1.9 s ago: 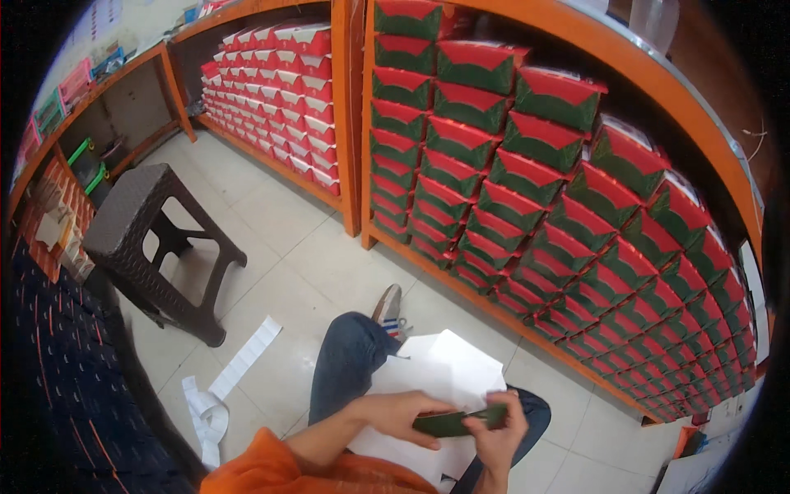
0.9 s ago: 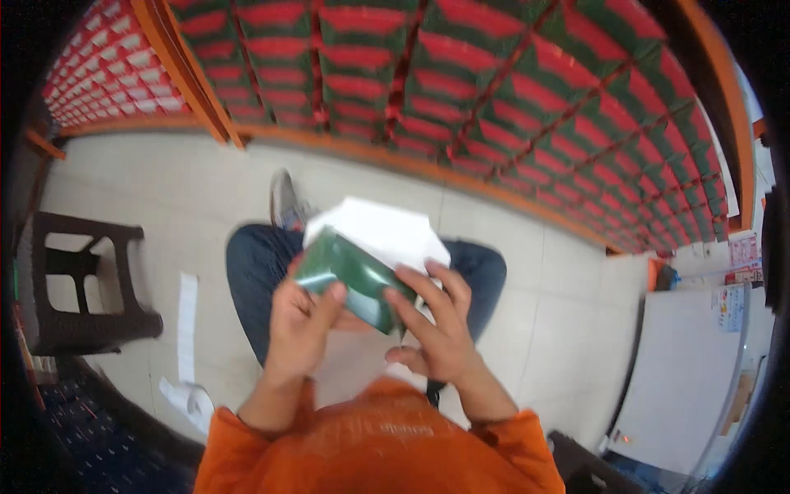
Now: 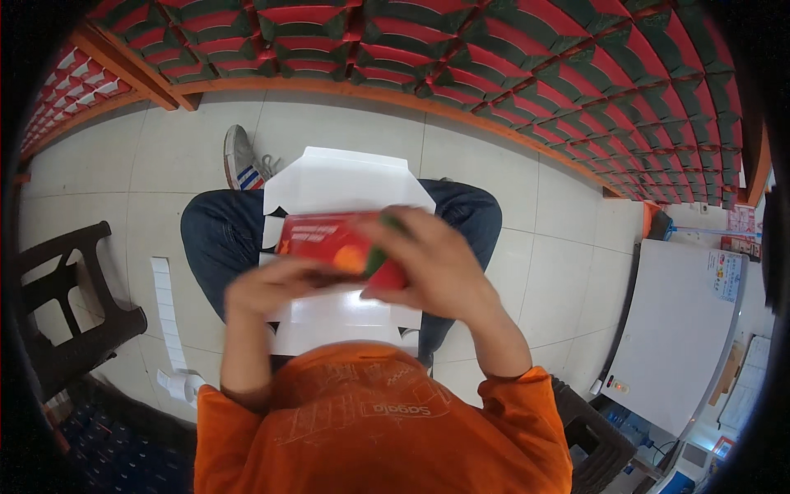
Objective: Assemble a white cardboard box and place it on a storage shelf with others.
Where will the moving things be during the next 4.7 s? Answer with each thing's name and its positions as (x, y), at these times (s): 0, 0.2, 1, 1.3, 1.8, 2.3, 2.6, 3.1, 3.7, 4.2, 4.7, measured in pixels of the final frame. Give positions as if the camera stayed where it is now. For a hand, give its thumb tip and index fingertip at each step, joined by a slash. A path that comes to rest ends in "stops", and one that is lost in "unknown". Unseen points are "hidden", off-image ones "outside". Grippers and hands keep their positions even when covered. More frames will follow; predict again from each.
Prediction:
red, green and white cardboard box: (343, 251) (336, 255) (288, 252) outside hidden hidden hidden hidden hidden hidden hidden
red, green and white cardboard box: (349, 191) (349, 191) (349, 191) (349, 191) (349, 191) (349, 191) (349, 191) (339, 250) (338, 230) (356, 241) (324, 282)
left hand: (312, 292)/(330, 234) (192, 284)/(211, 210) (188, 197)/(246, 146) unknown
right hand: (386, 290)/(375, 218) (399, 246)/(403, 207) (312, 280)/(322, 227) (540, 271)/(746, 197) unknown

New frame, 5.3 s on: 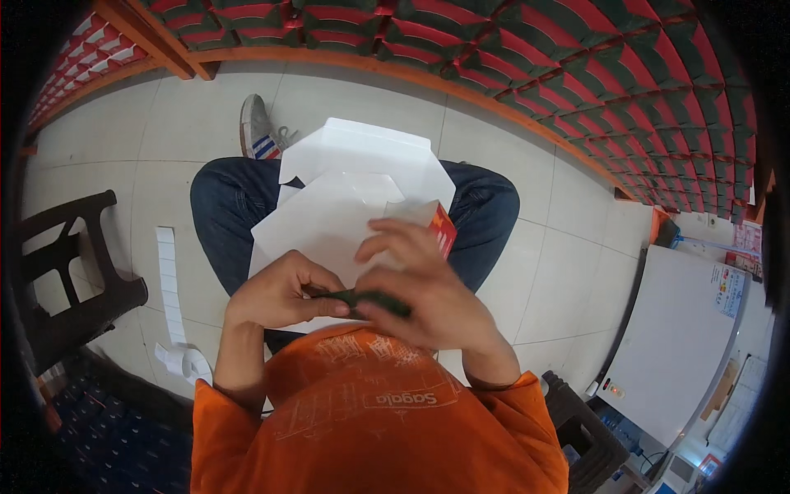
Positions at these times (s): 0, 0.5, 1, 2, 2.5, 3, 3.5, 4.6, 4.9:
red, green and white cardboard box: (346, 253) (344, 220) (336, 248) (372, 212) (345, 251) (291, 141) hidden hidden hidden
red, green and white cardboard box: (370, 154) (370, 154) (370, 154) (370, 154) (370, 154) (370, 154) (370, 154) (357, 227) (370, 208)
left hand: (343, 305)/(345, 299) (335, 239)/(342, 226) (318, 228)/(327, 208) (257, 309)/(273, 206) (336, 299)/(319, 171) (169, 86)/(252, 15) unknown
right hand: (377, 315)/(379, 292) (360, 306)/(362, 275) (366, 309)/(368, 254) (433, 212)/(438, 164) (371, 290)/(367, 211) (372, 283)/(384, 207) unknown

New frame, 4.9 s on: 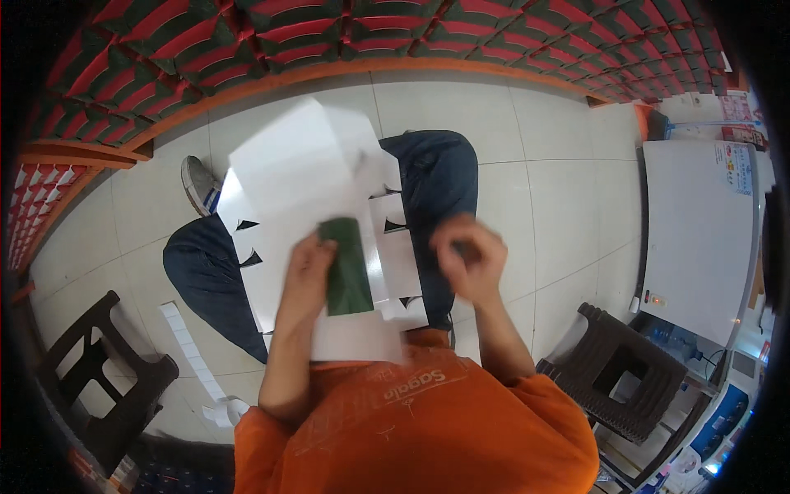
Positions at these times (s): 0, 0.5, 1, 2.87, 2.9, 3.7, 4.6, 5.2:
red, green and white cardboard box: (315, 222) (278, 202) (289, 183) (290, 235) (283, 237) (279, 256) (281, 222) (304, 287)
left hand: (333, 241)/(342, 237) (313, 227)/(283, 196) (355, 317)/(325, 249) (287, 278)/(290, 255) (258, 269)/(264, 243) (276, 247)/(277, 227) (317, 229)/(295, 194) (286, 328)/(264, 226)
right hand: (429, 255)/(433, 235) (384, 258)/(382, 237) (322, 285)/(359, 212) (328, 298)/(312, 270) (327, 311)/(305, 285) (308, 274)/(296, 240) (331, 240)/(277, 189) (295, 262)/(288, 225)

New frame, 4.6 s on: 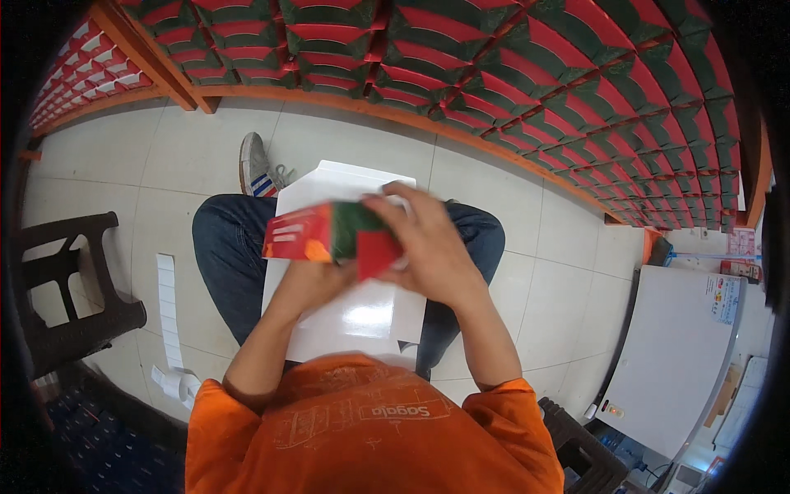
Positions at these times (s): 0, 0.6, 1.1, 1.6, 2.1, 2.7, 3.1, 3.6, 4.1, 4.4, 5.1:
red, green and white cardboard box: (336, 235) (334, 300) (316, 328) hidden hidden hidden hidden hidden hidden hidden hidden
red, green and white cardboard box: (352, 303) (352, 303) (352, 303) (352, 303) (352, 303) (352, 303) (352, 303) (374, 262) (386, 251) (390, 233) (374, 316)
left hand: (364, 255)/(358, 217) (321, 328)/(326, 232) (259, 295)/(321, 216) unknown
right hand: (374, 269)/(358, 207) (348, 275)/(351, 242) (346, 286)/(356, 273) unknown

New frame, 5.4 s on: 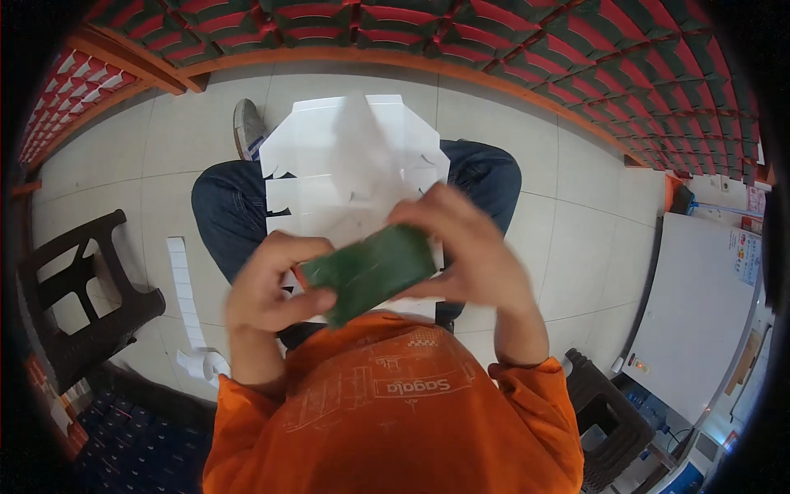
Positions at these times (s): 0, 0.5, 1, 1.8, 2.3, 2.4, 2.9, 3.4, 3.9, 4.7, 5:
red, green and white cardboard box: (364, 253) (338, 246) (358, 257) (310, 228) (304, 220) (316, 219) (337, 205) (343, 225) (342, 245) (389, 123) hidden
left hand: (323, 287)/(310, 280) (338, 287)/(339, 272) (351, 321)/(350, 306) (280, 212)/(283, 193) (302, 225)/(305, 211) (311, 220)/(316, 206) (367, 206)/(361, 192) (209, 247)/(227, 216) (335, 286)/(304, 171) (239, 42)/outside unknown
right hand: (412, 293)/(399, 199) (386, 331)/(391, 295) (364, 330)/(338, 299) (362, 294)/(343, 247) (345, 249)/(335, 228) (345, 246)/(339, 213) (401, 235)/(382, 195) (414, 211)/(414, 167) (372, 292)/(358, 200) (447, 259)/(513, 173) unknown

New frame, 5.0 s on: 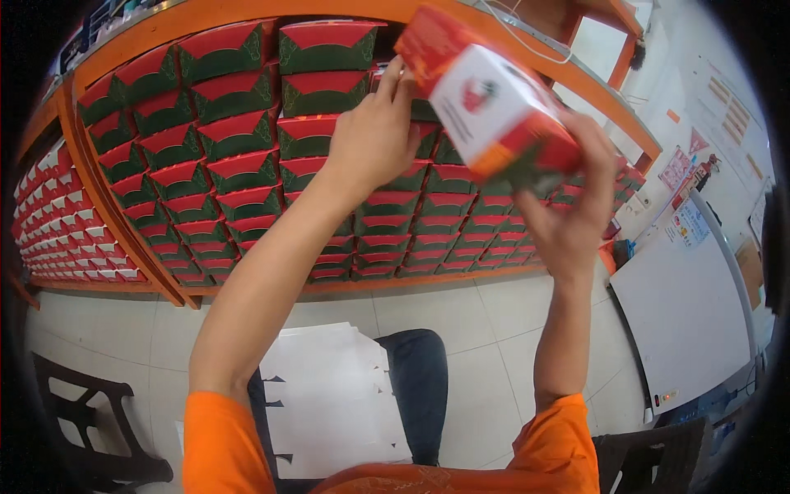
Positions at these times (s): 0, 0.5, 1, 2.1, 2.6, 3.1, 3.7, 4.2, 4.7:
red, green and white cardboard box: (488, 105) (417, 54) hidden hidden hidden hidden (424, 57) stops
red, green and white cardboard box: (331, 401) (331, 401) (331, 401) (332, 387) (310, 368) (287, 356) (281, 357) (319, 424) (313, 429)
left hand: (405, 133)/(402, 81) (401, 159)/(403, 112) (396, 416)/(360, 387) (342, 389)/(350, 392) (367, 393)/(348, 363) (339, 380)/(323, 358) (362, 380)/(339, 353) (305, 416)/(303, 412) (293, 418)/(297, 417)
right hand: (523, 184)/(562, 121) (444, 79)/(458, 33) (427, 285)/(430, 273) (392, 421)/(400, 399) (381, 391)/(382, 379) (364, 401)/(362, 392) (369, 377)/(371, 370) (333, 406)/(318, 386) (330, 441)/(313, 405)

